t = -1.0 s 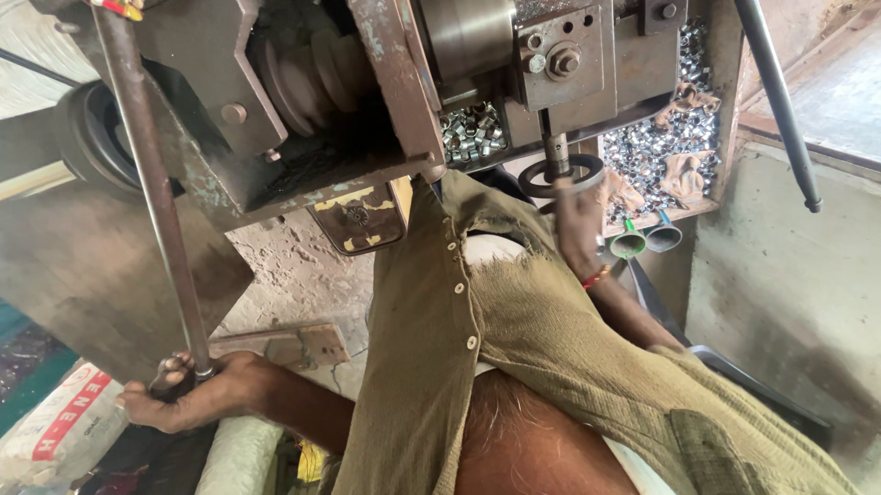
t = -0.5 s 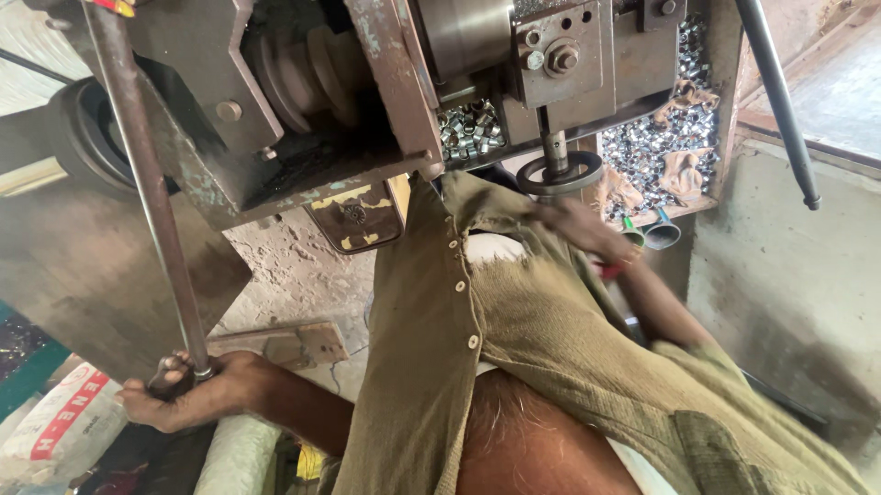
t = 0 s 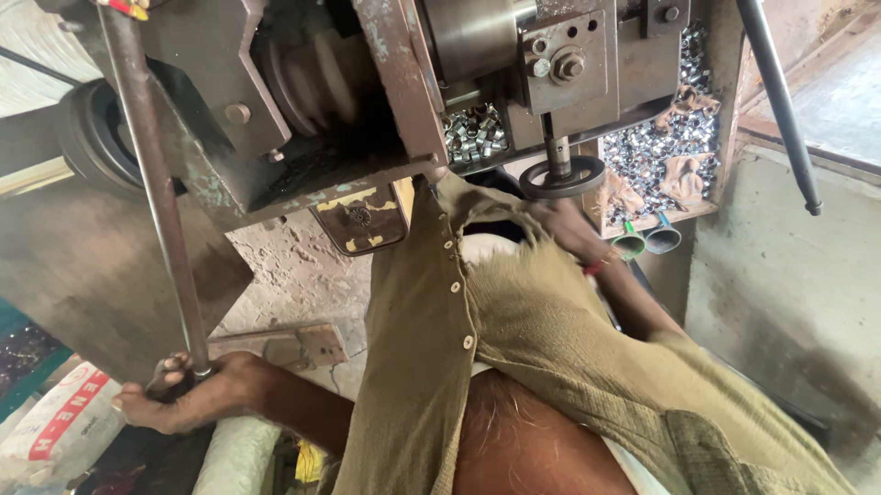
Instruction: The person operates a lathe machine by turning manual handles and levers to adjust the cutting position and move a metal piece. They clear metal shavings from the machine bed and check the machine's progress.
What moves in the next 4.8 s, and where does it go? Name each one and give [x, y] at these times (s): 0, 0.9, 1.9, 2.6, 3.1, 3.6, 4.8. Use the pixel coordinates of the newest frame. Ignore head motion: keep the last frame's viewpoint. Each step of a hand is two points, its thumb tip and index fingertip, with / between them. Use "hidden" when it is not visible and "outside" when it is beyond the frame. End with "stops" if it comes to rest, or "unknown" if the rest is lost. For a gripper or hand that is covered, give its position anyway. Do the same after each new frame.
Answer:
right hand: [531, 203]/[529, 201] [623, 165]/[584, 194] [546, 182]/[541, 180] [530, 196]/[527, 207] [614, 168]/[576, 178] [523, 186]/[529, 196] [550, 184]/[542, 181]

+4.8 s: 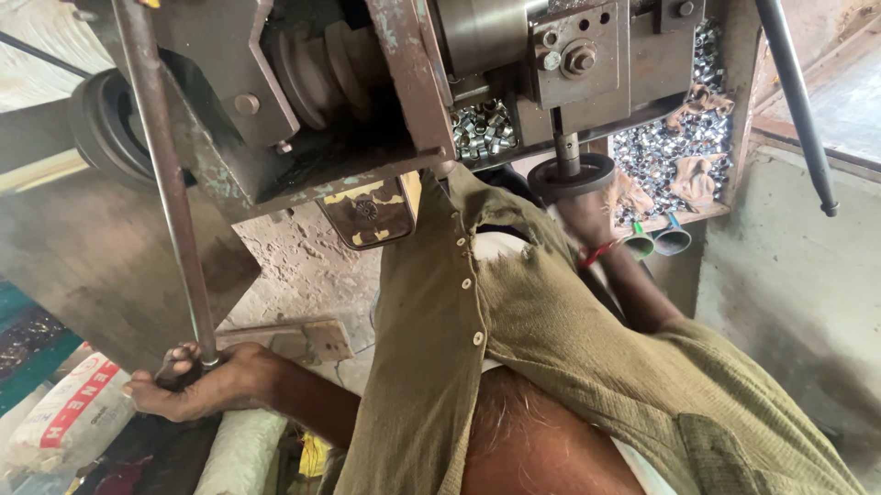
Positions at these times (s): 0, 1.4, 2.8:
right hand: [559, 181]/[551, 178] [552, 203]/[549, 214] [632, 163]/[590, 185]

